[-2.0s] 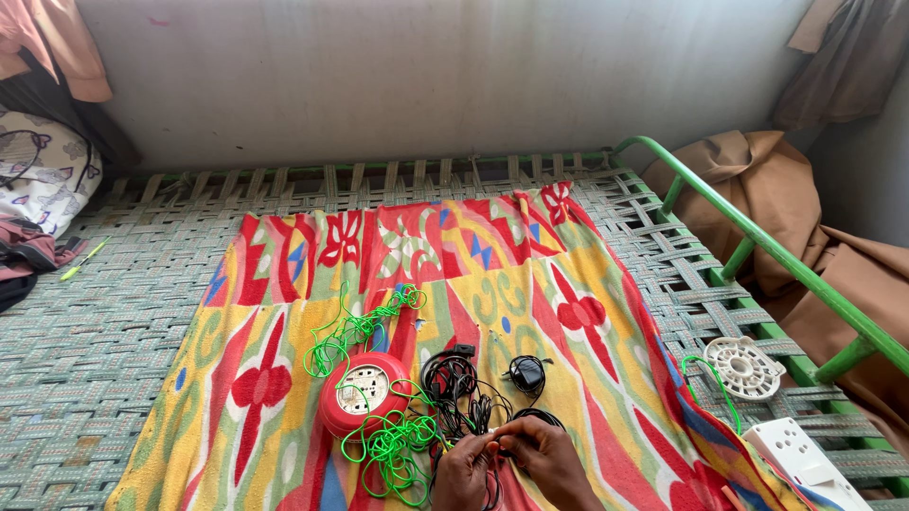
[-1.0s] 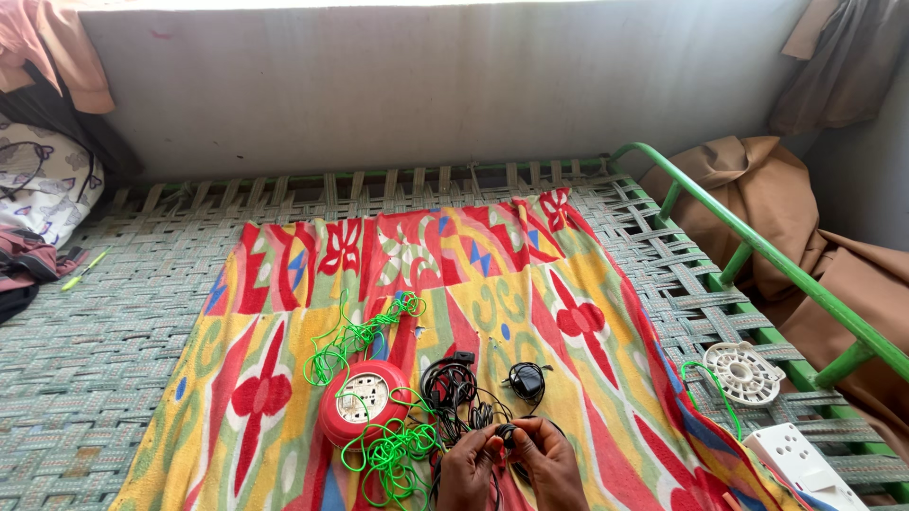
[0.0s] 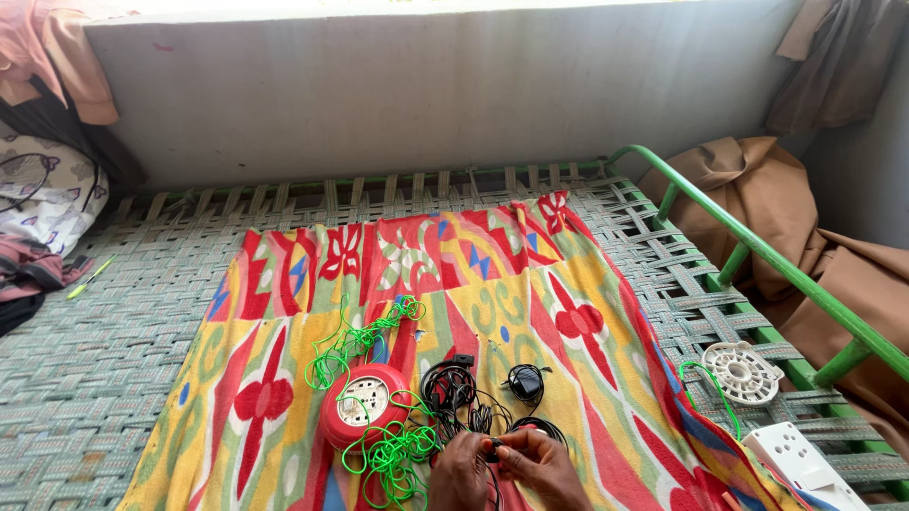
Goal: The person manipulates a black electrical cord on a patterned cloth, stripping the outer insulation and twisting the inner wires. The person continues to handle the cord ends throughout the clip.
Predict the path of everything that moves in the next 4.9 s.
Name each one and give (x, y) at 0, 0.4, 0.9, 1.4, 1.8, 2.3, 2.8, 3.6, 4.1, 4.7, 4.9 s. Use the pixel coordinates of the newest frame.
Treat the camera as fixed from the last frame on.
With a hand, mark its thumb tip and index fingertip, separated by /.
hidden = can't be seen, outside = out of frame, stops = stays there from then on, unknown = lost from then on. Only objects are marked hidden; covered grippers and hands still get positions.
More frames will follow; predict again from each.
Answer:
right hand: (505, 449)/(498, 442) (511, 441)/(508, 439) (509, 456)/(506, 451) (508, 443)/(504, 441) (511, 445)/(512, 442) (508, 453)/(507, 450) (491, 456)/(490, 450) (490, 469)/(491, 441) (488, 472)/(491, 444) (487, 481)/(490, 451) (492, 478)/(493, 462)

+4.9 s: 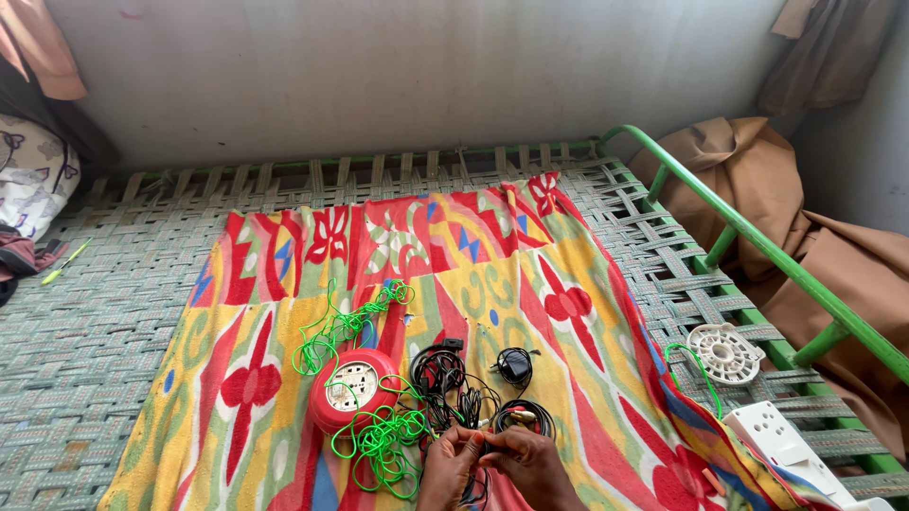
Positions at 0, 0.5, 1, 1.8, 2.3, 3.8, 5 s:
small black wire coil: (481, 446) (505, 443) (603, 417) (612, 434) stops
thin pink wire: hidden hidden hidden hidden hidden (441, 432) (512, 374)
tangled black wire bundle: (450, 406) (450, 406) (450, 406) (450, 406) (460, 408) (408, 424) (413, 413)
tangled green wire: (382, 437) (382, 437) (382, 437) (379, 429) (375, 442) (364, 456) (357, 459)
left hand: (478, 433)/(483, 437) (497, 431)/(495, 437) (479, 420)/(487, 419) (382, 443)/(385, 437) (458, 423)/(456, 409) (382, 426)/(396, 422) (396, 430)/(366, 410)
right hand: (483, 458)/(484, 442) (506, 450)/(503, 439) (600, 426)/(605, 419) (460, 488)/(462, 449) (475, 489)/(462, 471) (447, 440)/(446, 424) (536, 358)/(523, 363)

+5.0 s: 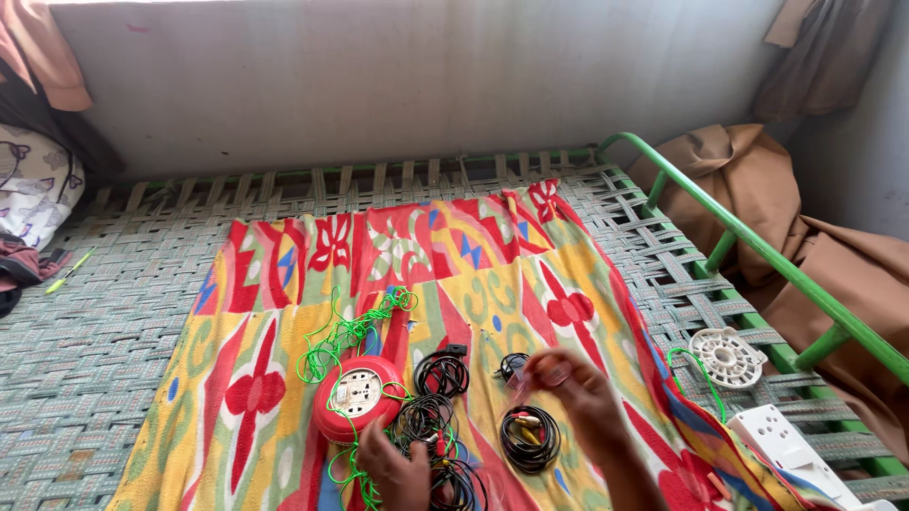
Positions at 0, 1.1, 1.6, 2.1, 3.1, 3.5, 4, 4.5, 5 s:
thin pink wire: (523, 383) (478, 434) (481, 430) (481, 431) (479, 441) (484, 426) (484, 433) stops
left hand: (406, 439)/(377, 419) (443, 434)/(445, 425) (474, 429)/(470, 424) (479, 443)/(478, 433) (472, 438)/(477, 443) (480, 432)/(484, 428) stops
right hand: (547, 366)/(534, 372) (504, 411)/(496, 408) (494, 435)/(491, 432) (489, 420)/(488, 421) (488, 439)/(491, 431) (493, 427)/(491, 428) (493, 431)/(496, 431) stops

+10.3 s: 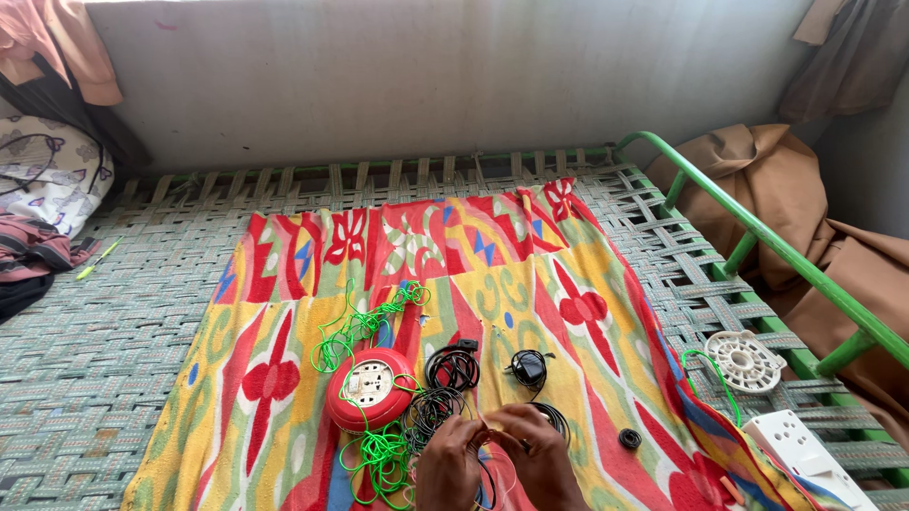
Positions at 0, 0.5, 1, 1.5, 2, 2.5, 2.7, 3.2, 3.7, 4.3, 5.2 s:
thin pink wire: (484, 424) (494, 426) (478, 424) (495, 423) (486, 430) (486, 433) (487, 439) (489, 427) (490, 423) (502, 424) (508, 417)
left hand: (483, 433)/(480, 426) (487, 430)/(488, 425) (480, 435)/(478, 431) (488, 431)/(491, 421) (483, 429)/(481, 422) (488, 432)/(487, 432) (491, 434)/(488, 436) (490, 428)/(491, 420) (482, 428)/(487, 422) (498, 431)/(496, 419) (505, 426)/(504, 414)
right hand: (497, 438)/(491, 420) (503, 425)/(506, 421) (498, 446)/(487, 426) (504, 430)/(500, 418) (493, 440)/(486, 429) (497, 438)/(493, 429) (498, 447)/(495, 440) (504, 426)/(502, 421) (503, 426)/(501, 419) (513, 425)/(510, 420) (518, 413)/(514, 409)

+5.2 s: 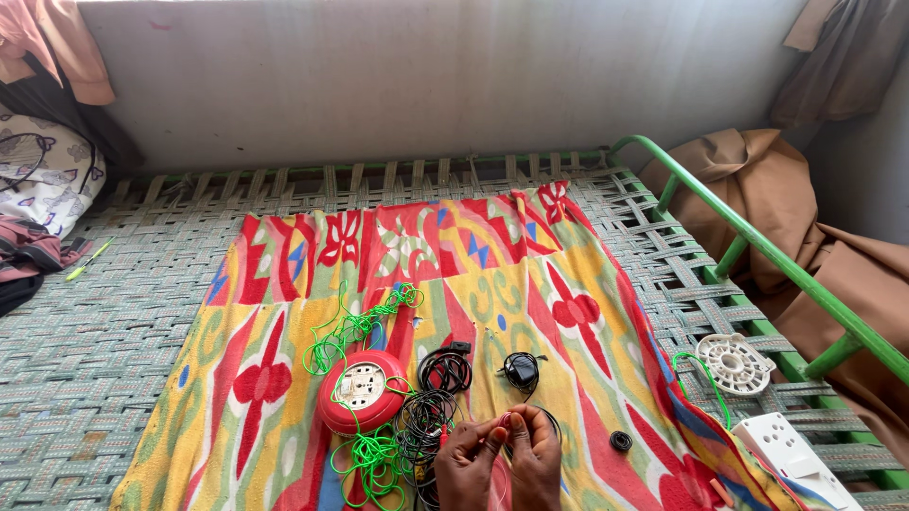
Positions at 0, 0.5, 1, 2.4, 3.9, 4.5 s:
thin pink wire: (504, 420) (485, 430) (495, 428) (488, 433) (498, 427) (488, 431)
left hand: (501, 429)/(500, 418) (487, 432)/(484, 422) (494, 428)/(493, 418) (482, 439)/(482, 431) (492, 425)/(494, 424) (486, 434)/(485, 423)
right hand: (514, 417)/(510, 412) (493, 434)/(494, 424) (510, 429)/(504, 421) (493, 444)/(488, 433) (508, 424)/(506, 423) (498, 440)/(495, 427)

